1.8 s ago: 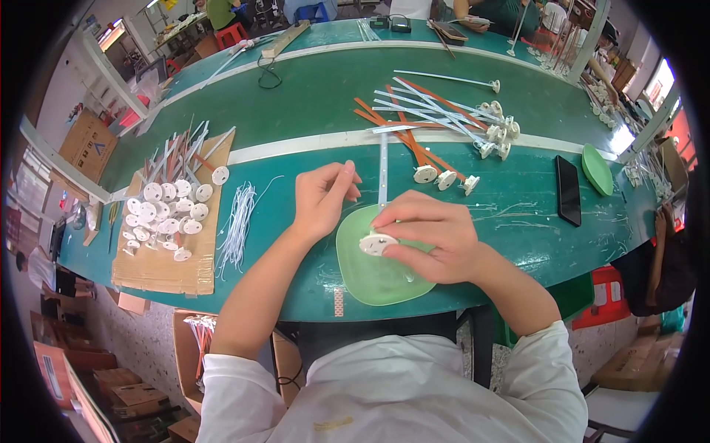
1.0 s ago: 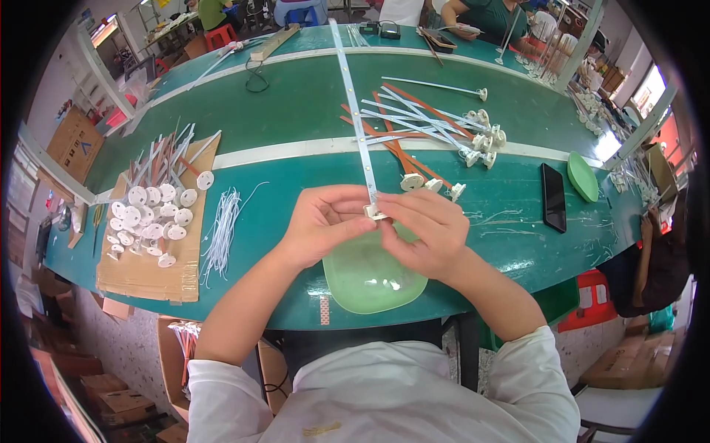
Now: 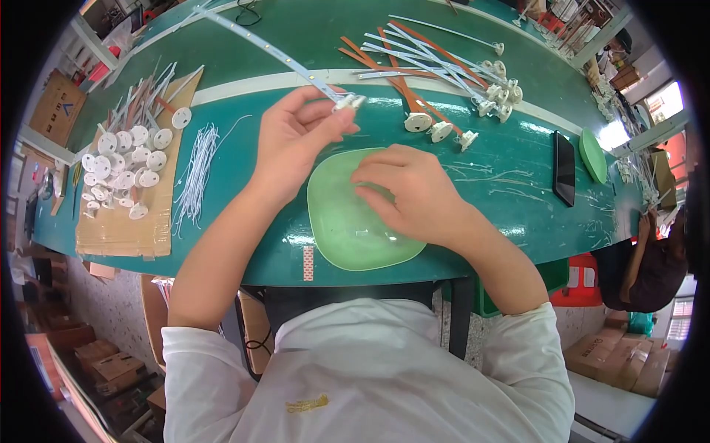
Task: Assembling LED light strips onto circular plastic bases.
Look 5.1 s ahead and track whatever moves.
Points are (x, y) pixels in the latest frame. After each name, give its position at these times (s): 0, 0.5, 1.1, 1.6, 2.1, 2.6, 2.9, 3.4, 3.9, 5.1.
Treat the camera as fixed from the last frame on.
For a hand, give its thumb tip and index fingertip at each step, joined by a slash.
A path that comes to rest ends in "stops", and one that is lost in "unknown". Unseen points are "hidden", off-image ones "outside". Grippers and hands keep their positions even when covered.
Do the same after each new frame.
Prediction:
LED strip with round white base: (291, 63) (313, 67) (322, 78) (307, 69) (310, 72) (328, 76) (322, 77) (319, 79) (306, 88) (303, 102)
left hand: (345, 114)/(340, 93) (361, 131)/(358, 102) (363, 139)/(360, 111) (350, 124)/(348, 99) (344, 121)/(347, 98) (350, 126)/(359, 104) (346, 125)/(356, 101) (338, 119)/(352, 101) (331, 115)/(349, 95) (341, 143)/(341, 118)
right hand: (369, 195)/(359, 182) (350, 211)/(338, 194) (366, 239)/(361, 235) (360, 201)/(358, 194) (361, 201)/(373, 196) (376, 162)/(393, 151) (376, 159)/(380, 151) (388, 141)/(385, 131) (394, 138)/(398, 133) (371, 152)/(375, 143)

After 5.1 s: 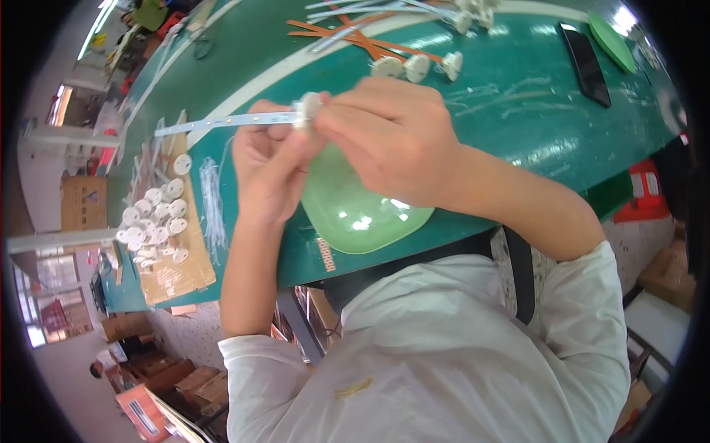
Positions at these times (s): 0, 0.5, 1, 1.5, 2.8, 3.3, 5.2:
LED strip with round white base: (364, 39) (364, 39) (364, 39) (360, 36) (327, 89) (249, 92) (238, 112)
left hand: (298, 136)/(291, 111) (113, 180)/(108, 182) (174, 121)/(166, 128) (289, 89)/(304, 111) (345, 143)/(353, 134) (341, 141)/(346, 133) (329, 108)/(316, 89)
right hand: (336, 129)/(327, 122) (342, 139)/(327, 122) (362, 127)/(351, 119) (403, 86)/(383, 83) (369, 140)/(351, 129) (364, 126)/(330, 114) (364, 198)/(354, 195)

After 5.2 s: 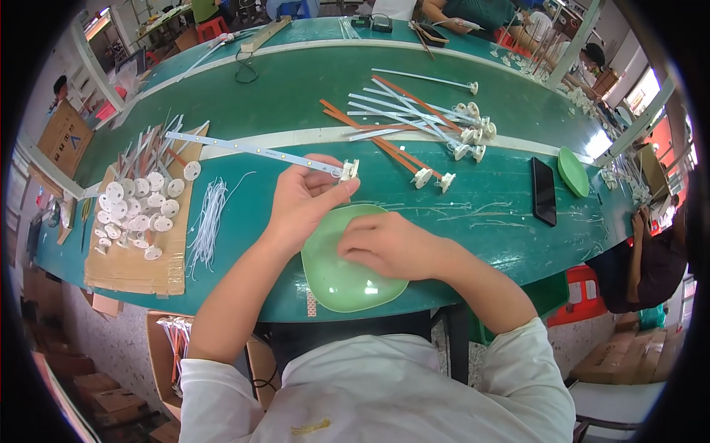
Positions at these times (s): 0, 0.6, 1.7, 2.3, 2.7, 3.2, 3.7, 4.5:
LED strip with round white base: (272, 154) (281, 155) (288, 169) (266, 167) (279, 153) (271, 160) (297, 139) (100, 132)
left hand: (351, 184)/(343, 165) (341, 181)/(336, 157) (344, 206)/(347, 173) (313, 196)/(315, 167) (297, 185)/(304, 164) (314, 186)/(318, 169) (326, 210)/(327, 195) (112, 159)/(102, 165)
right hand: (353, 262)/(345, 257) (358, 227)/(353, 217) (367, 197)/(368, 188) (353, 206)/(356, 197) (349, 211)/(353, 210) (351, 209)/(357, 198) (354, 223)/(357, 217) (373, 242)/(372, 239)

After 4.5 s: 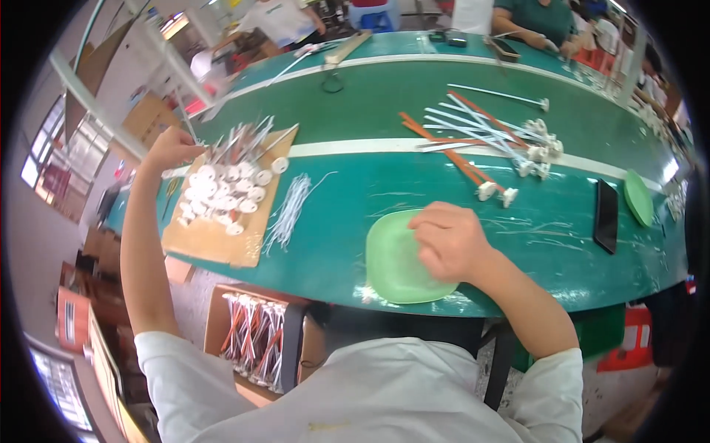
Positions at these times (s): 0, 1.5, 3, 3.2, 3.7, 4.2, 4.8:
bunch of white and orange LED strips with round bases: (499, 138) (499, 138) (483, 143) (489, 135) (447, 138) (410, 153) (410, 153)
LED strip with round white base: (505, 95) (505, 95) (505, 95) (505, 95) (505, 95) (505, 95) (490, 94)
left hand: (200, 151)/(190, 154) (385, 207)/(380, 208) unknown
right hand: (427, 244)/(426, 241) (452, 236)/(448, 227) (477, 165)/(481, 140) (484, 151)/(484, 138) (430, 124)/(443, 127) (425, 90)/(442, 95) (515, 108)/(516, 103)

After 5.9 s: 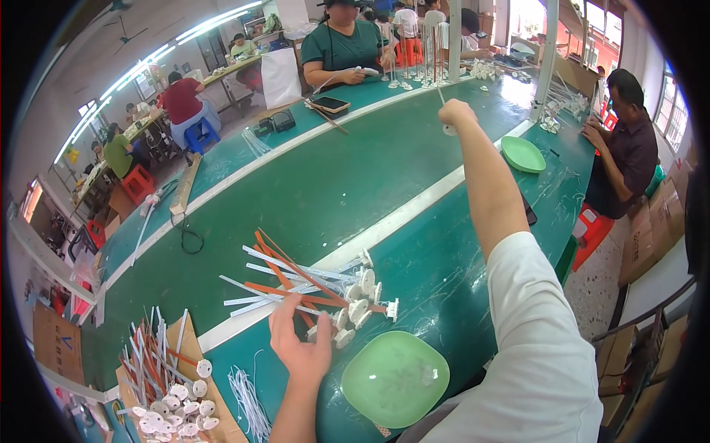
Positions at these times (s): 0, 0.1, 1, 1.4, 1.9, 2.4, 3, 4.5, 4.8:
bunch of white and orange LED strips with round bases: (322, 291) (322, 291) (324, 287) (309, 279) (293, 279) (292, 281) (289, 283) (290, 301) (290, 301)
LED strip with round white base: (444, 104) (440, 108) (319, 244) (310, 257) (303, 260) (313, 272) (356, 217) (313, 353) (329, 319)
left hand: (322, 317)/(303, 301) (314, 313)/(291, 298) (358, 317)/(323, 285) (333, 306)/(303, 284) (303, 302)/(280, 291) (300, 304)/(279, 286) (280, 304)/(272, 286) (366, 358)/(361, 319) (366, 353)/(357, 321)
right hand: (447, 114)/(449, 112) (445, 119)/(447, 117) (389, 271)/(355, 241) (381, 303)/(342, 261) (352, 279)/(334, 258) (354, 279)/(347, 263) (379, 213)/(381, 204) (376, 358)/(368, 351) (374, 344)/(361, 338)

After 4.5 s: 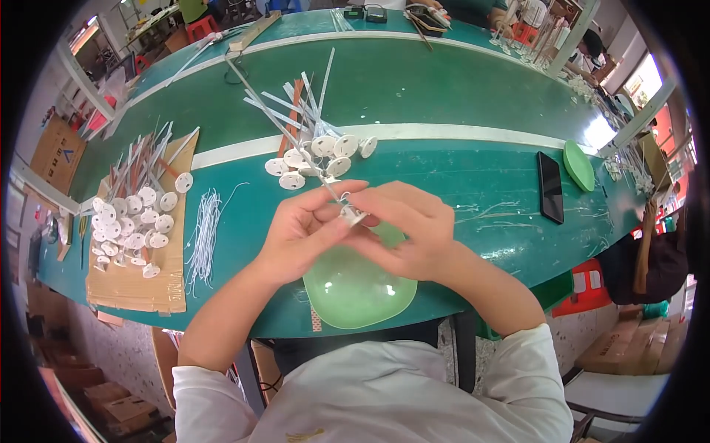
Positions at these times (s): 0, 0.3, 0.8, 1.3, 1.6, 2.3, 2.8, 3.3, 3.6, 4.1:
LED strip with round white base: (300, 153) (340, 128) (323, 125) (312, 131) (275, 127) (323, 141) (316, 133) (339, 146) (338, 140) (350, 166)
left hand: (345, 219)/(362, 181) (347, 215)/(357, 182) (349, 235)/(371, 197) (336, 209)/(359, 180) (315, 180)/(334, 150) (328, 203)/(364, 186) (317, 210)/(357, 181) (308, 255)/(358, 224) (308, 259)/(365, 209) (313, 293)/(374, 233)
right hand: (355, 227)/(353, 208) (360, 215)/(352, 192) (371, 223)/(365, 216) (372, 209)/(372, 189) (355, 240)/(350, 220) (374, 210)/(363, 197) (376, 202)/(374, 166) (440, 129)/(432, 123) (517, 103)/(510, 94) (446, 256)/(443, 243)

